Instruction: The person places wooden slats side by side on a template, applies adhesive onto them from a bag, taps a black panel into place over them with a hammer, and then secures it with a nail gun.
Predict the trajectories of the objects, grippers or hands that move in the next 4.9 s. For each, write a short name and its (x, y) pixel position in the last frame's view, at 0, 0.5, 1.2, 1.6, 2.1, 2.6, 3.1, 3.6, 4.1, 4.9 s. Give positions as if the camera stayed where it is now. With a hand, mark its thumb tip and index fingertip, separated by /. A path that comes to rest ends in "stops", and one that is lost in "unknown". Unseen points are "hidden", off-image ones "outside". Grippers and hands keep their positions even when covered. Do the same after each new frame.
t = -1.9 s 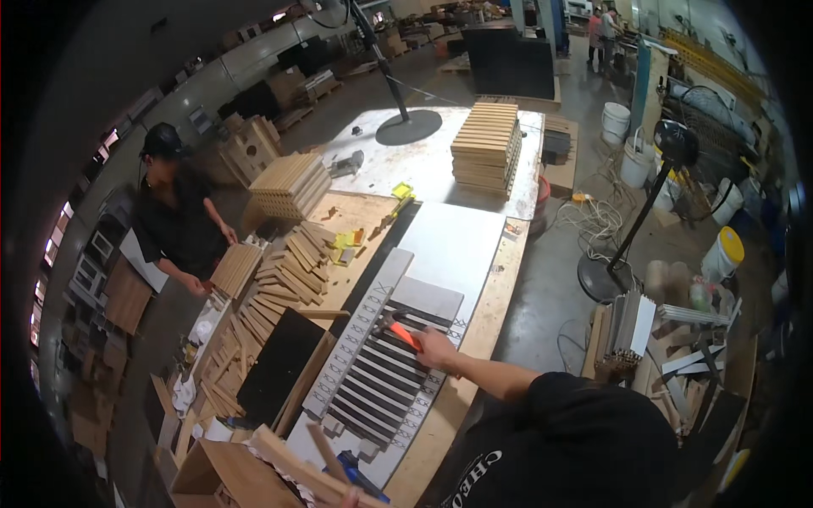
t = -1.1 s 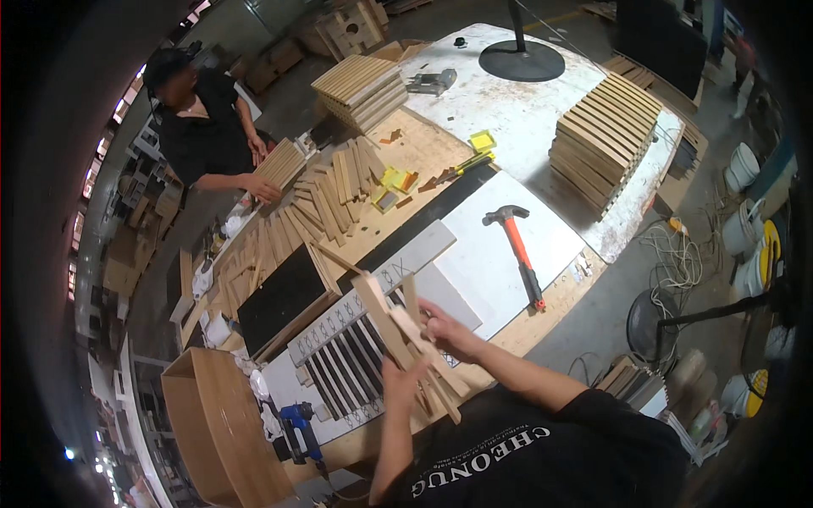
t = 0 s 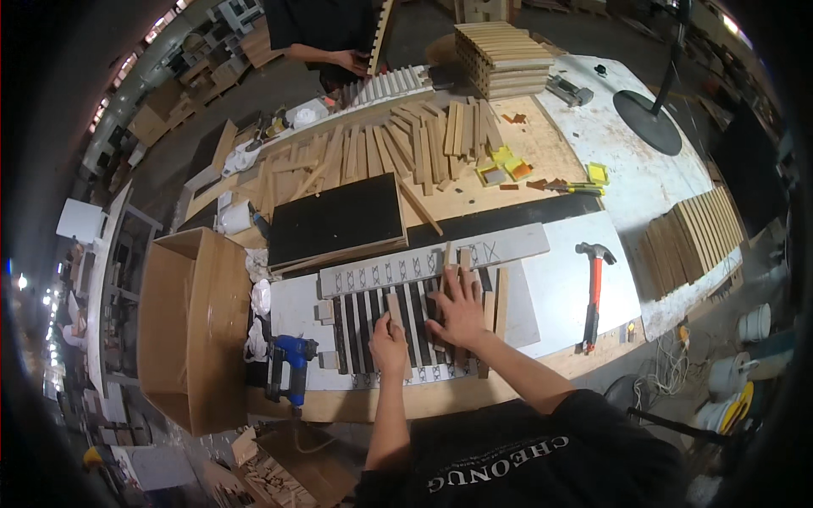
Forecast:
bunch of wooden slats: (462, 311) (460, 304) (466, 303) (481, 303) (485, 313) (481, 309) (451, 321) (450, 319) (446, 313) (457, 305)
left hand: (394, 325)/(389, 314) (407, 313)/(401, 298) (443, 335)/(427, 301) (466, 341)/(458, 310) (472, 368)/(451, 337) (484, 350)/(462, 318) (433, 366)/(425, 341) (437, 373)/(429, 352) (446, 368)/(437, 340) (473, 366)/(464, 329)
right hand: (430, 322)/(436, 291) (440, 322)/(437, 312) (455, 328)/(465, 302) (483, 316)/(485, 288) (527, 313)/(531, 290) (487, 319)/(487, 303) (490, 363)/(491, 342) (501, 339)/(491, 335) (468, 311)/(466, 300) (506, 328)/(509, 310)

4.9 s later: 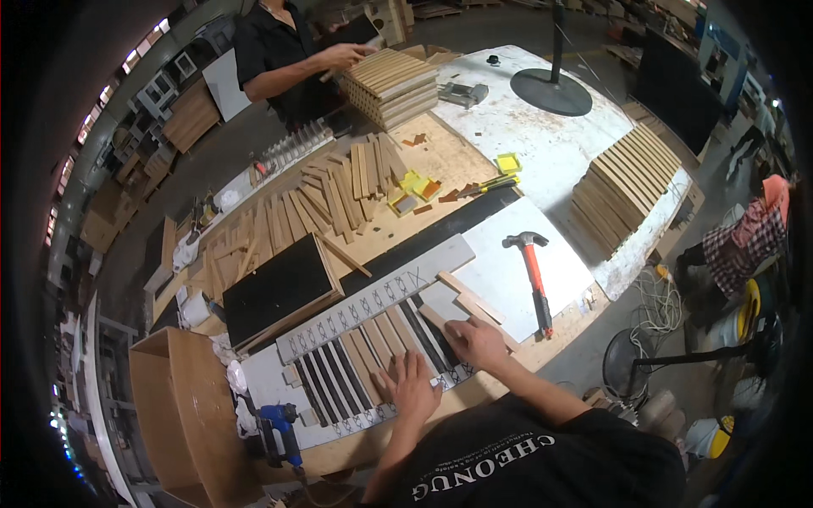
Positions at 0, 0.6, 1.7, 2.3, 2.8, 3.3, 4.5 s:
left hand: (440, 386)/(418, 355) (451, 376)/(429, 346) (463, 370)/(441, 343) (439, 392)/(412, 373) (379, 404)/(362, 388) (376, 400)/(366, 380) (186, 412)/(187, 413)
right hand: (457, 342)/(453, 325) (482, 332)/(484, 313) (461, 322)/(460, 304) (415, 374)/(412, 368) (375, 399)/(371, 378) (402, 386)/(384, 364) (365, 409)/(350, 383)

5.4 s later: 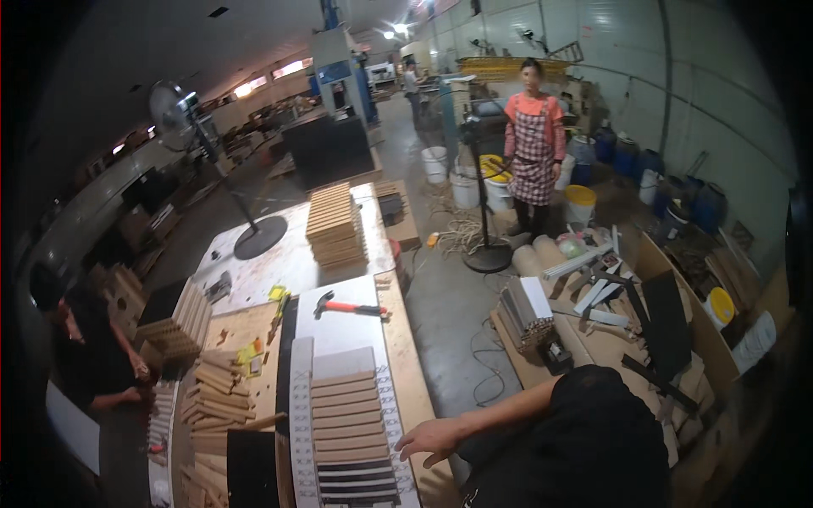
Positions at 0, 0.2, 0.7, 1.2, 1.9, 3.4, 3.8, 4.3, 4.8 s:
small bunch of wooden slats: hidden hidden hidden hidden (359, 389) (369, 384) (371, 418) (325, 377) (358, 387)
left hand: (379, 474)/(357, 476) (389, 457)/(371, 461) (367, 430)/(362, 442) (352, 416)/(338, 423) (386, 470)/(369, 477) (406, 479)/(384, 481) (399, 482)/(385, 489) (368, 400)/(365, 408) (382, 484)/(362, 499)
right hand: (429, 467)/(403, 462) (428, 460)/(402, 454) (346, 466)/(336, 478) (363, 397)/(367, 411) (359, 390)/(363, 402) (374, 392)/(373, 400) (384, 409)/(394, 424) (350, 404)/(350, 411) (367, 397)/(372, 410)

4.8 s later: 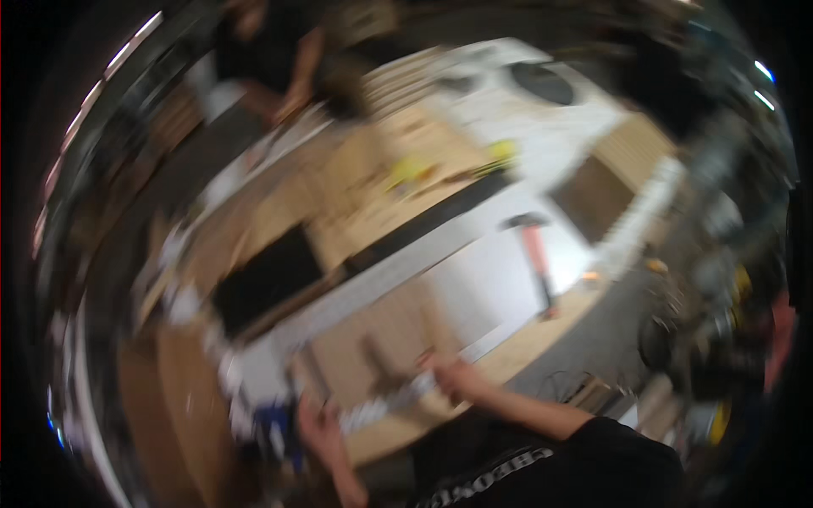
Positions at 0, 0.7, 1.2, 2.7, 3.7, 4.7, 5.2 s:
small bunch of wooden slats: (436, 340) (396, 371) (392, 373) (409, 383) hidden hidden hidden
left hand: (333, 407)/(308, 393) (336, 394)/(324, 388) (386, 389)/(369, 378) (309, 383)/(303, 380) (363, 405)/(347, 381) (415, 360)/(403, 340) (424, 378)/(406, 350)
right hand: (424, 362)/(416, 365) (403, 383)/(396, 380) (396, 397)/(393, 390) (413, 381)/(400, 379) (407, 389)/(390, 367) (462, 314)/(457, 300) (450, 327)/(437, 304)

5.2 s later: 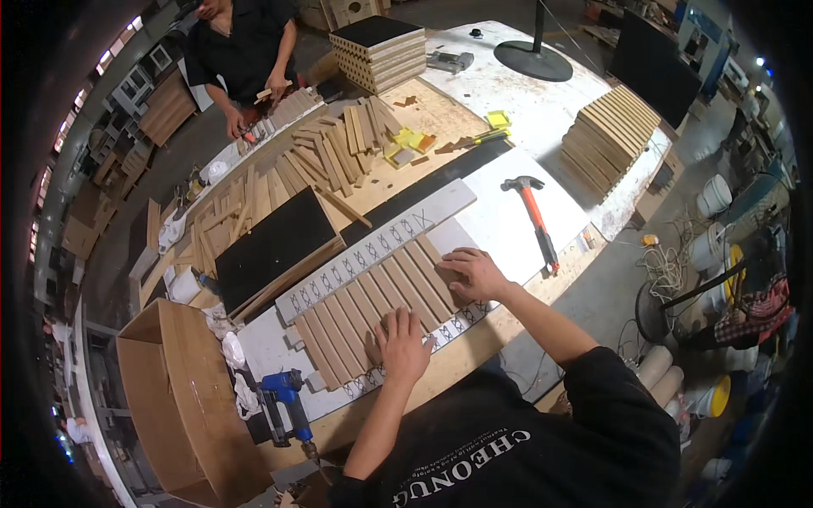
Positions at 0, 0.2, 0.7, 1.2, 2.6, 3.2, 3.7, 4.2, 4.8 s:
white plastic bag of adhesive: (232, 351) (232, 351) (232, 351) (232, 351) (232, 351) (232, 351) (232, 351) (237, 350) (275, 369)
left hand: (433, 339)/(414, 311) (449, 318)/(429, 292) (436, 294)/(420, 273) (435, 296)/(419, 274) (455, 326)/(436, 303) (416, 354)/(389, 344) (274, 389)/(270, 395) (244, 352)/(233, 353) (259, 360)/(266, 342)
right hand: (456, 287)/(442, 264) (459, 286)/(447, 264) (459, 289)/(444, 263) (447, 276)/(429, 253) (445, 278)/(429, 252) (453, 280)/(433, 247) (515, 248)/(510, 227) (509, 303)/(507, 289) (416, 369)/(409, 356)

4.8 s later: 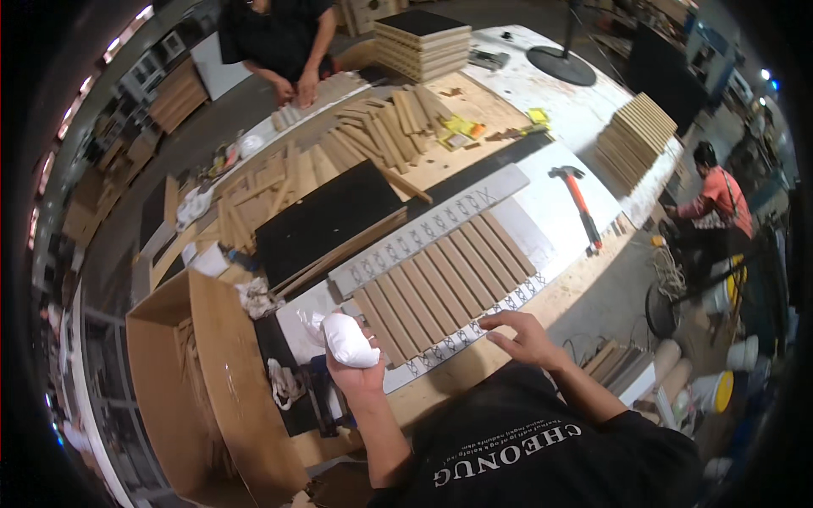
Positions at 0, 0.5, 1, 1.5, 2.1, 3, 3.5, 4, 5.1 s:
white plastic bag of adhesive: (348, 340) (413, 300) (457, 259) (458, 279) (481, 268) (513, 253) (521, 249) (518, 249) (490, 220)
left hand: (321, 334)/(332, 312) (374, 289)/(392, 283) (425, 241)/(436, 246) (432, 262)/(429, 262) (515, 260)/(505, 248) (502, 260)/(489, 256) (512, 260)/(495, 250) (511, 262)/(492, 248) (483, 233)/(469, 216)
right hand: (494, 335)/(485, 323) (533, 298)/(528, 289) (545, 237)/(540, 230) (532, 246)/(527, 239) (579, 262)/(572, 255) (529, 194)/(525, 189) (530, 194)/(526, 191) (528, 194)/(527, 191) (525, 199)/(529, 200)

